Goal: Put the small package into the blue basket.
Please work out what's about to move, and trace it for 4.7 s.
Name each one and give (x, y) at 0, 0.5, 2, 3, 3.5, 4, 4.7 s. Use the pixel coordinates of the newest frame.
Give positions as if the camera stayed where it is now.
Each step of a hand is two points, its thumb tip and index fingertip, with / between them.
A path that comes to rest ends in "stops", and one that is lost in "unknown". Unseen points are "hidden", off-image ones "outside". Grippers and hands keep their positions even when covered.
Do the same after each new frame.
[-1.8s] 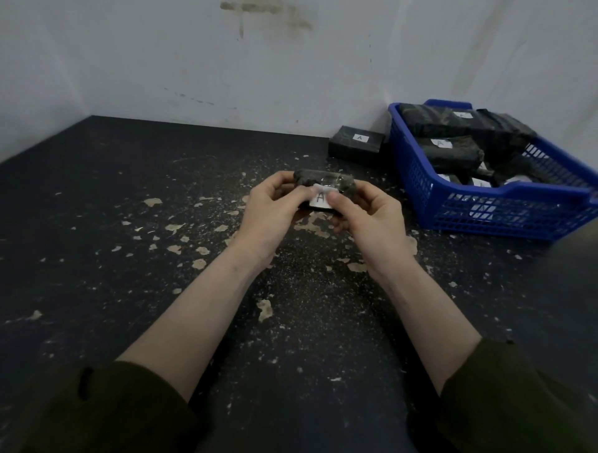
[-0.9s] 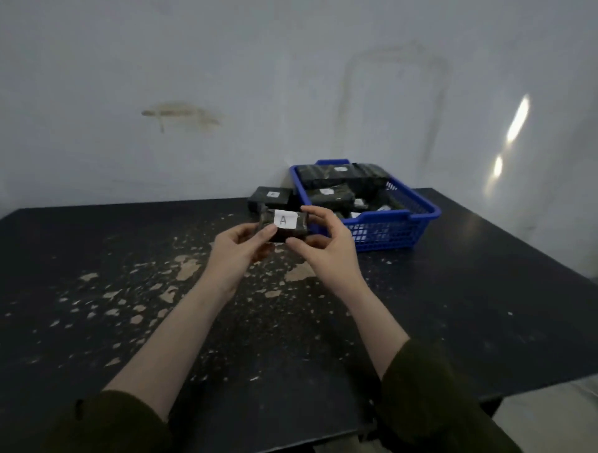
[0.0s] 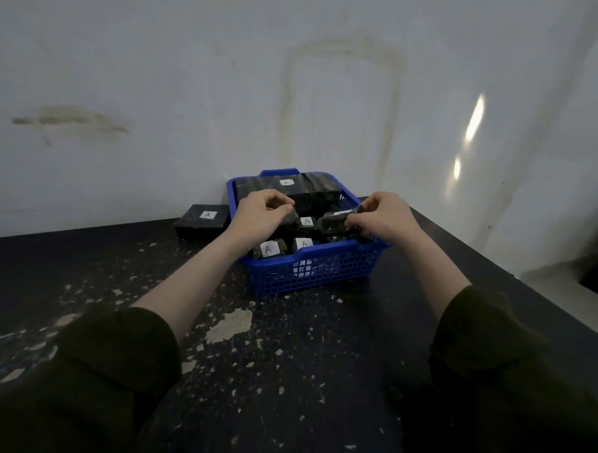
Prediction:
small black wrapped package labeled A: (338, 221) (322, 232) (316, 240) stops
square black wrapped box labeled A: (204, 220) (204, 220) (204, 220) (205, 215) (157, 228) (143, 276) (144, 294)
left hand: (291, 205)/(295, 203) (287, 239)/(310, 242) (275, 204)/(280, 202) (184, 209)/(191, 220) (146, 246)/(145, 237) (112, 268)/(131, 273) (130, 279)/(130, 282)
right hand: (344, 224)/(357, 216) (319, 235)/(336, 232) (314, 210)/(305, 205) (198, 222)/(231, 212) (188, 227)/(192, 227) (171, 265)/(173, 258) (161, 274)/(167, 276)

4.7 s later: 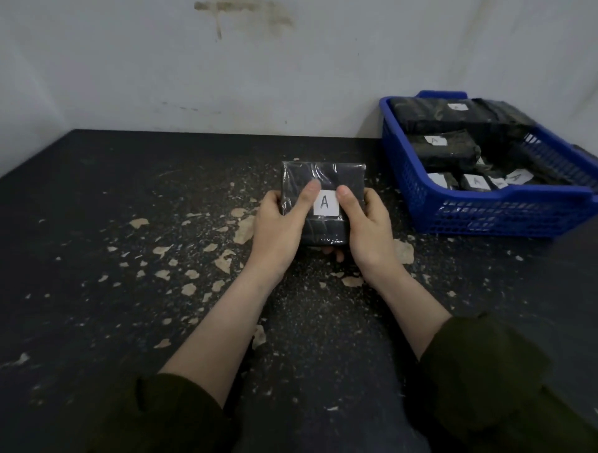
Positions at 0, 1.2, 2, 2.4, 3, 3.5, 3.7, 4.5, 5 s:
square black wrapped box labeled A: (323, 203) (328, 198) (315, 191) (335, 195) (337, 188) (358, 185) (368, 192) (339, 193) (342, 174)
left hand: (314, 185)/(304, 190) (321, 185)/(309, 186) (301, 170)/(307, 172) (327, 185)/(318, 178) (314, 176)/(320, 171) (309, 171)/(307, 167) (337, 189)/(325, 166) (332, 190)/(332, 185) (302, 166)/(331, 167)
right hand: (340, 187)/(337, 191) (327, 205)/(335, 194) (323, 213)/(335, 178) (335, 199)/(344, 181) (366, 179)/(359, 168) (366, 182)/(360, 172) (357, 186)/(368, 177) (359, 183)/(349, 187) (371, 181)/(337, 177)

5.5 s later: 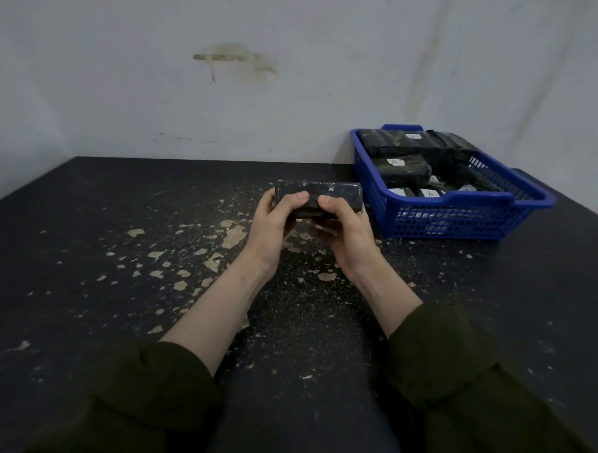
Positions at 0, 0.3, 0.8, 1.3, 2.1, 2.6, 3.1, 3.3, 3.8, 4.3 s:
square black wrapped box labeled A: (319, 199) (315, 200) (309, 198) (303, 192) (305, 195) (304, 194) (313, 204) (317, 208) (313, 217) (306, 201)
left hand: (308, 198)/(303, 193) (306, 198)/(303, 193) (304, 191)/(306, 193) (298, 193)/(279, 188) (297, 201)/(292, 192) (296, 211)/(273, 168) (305, 208)/(293, 191) (312, 204)/(299, 193) (300, 189)/(295, 197) (258, 169)/(294, 186)
right hand: (320, 202)/(320, 193) (322, 197)/(321, 193) (326, 192)/(326, 187) (313, 194)/(327, 156) (327, 194)/(323, 191) (316, 220)/(337, 163) (317, 205)/(329, 185) (321, 195)/(330, 187) (322, 190)/(322, 194) (309, 220)/(322, 188)

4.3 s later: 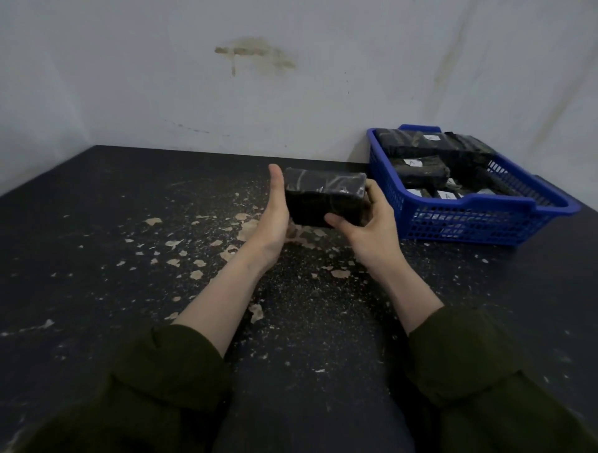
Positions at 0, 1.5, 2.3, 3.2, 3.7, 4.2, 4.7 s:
square black wrapped box labeled A: (324, 197) (327, 187) (331, 210) (338, 202) (325, 182) (347, 168) (348, 169)
left hand: (280, 163)/(312, 182) (316, 210)/(292, 156) (329, 198)/(324, 201) (335, 218)/(295, 176) (327, 210)/(310, 183) (336, 183)/(327, 172) (335, 187)/(322, 166)
right hand: (326, 217)/(341, 185) (330, 203)/(346, 177) (352, 184)/(356, 166) (344, 198)/(373, 183) (337, 211)/(358, 173) (356, 189)/(361, 167) (355, 190)/(363, 167)

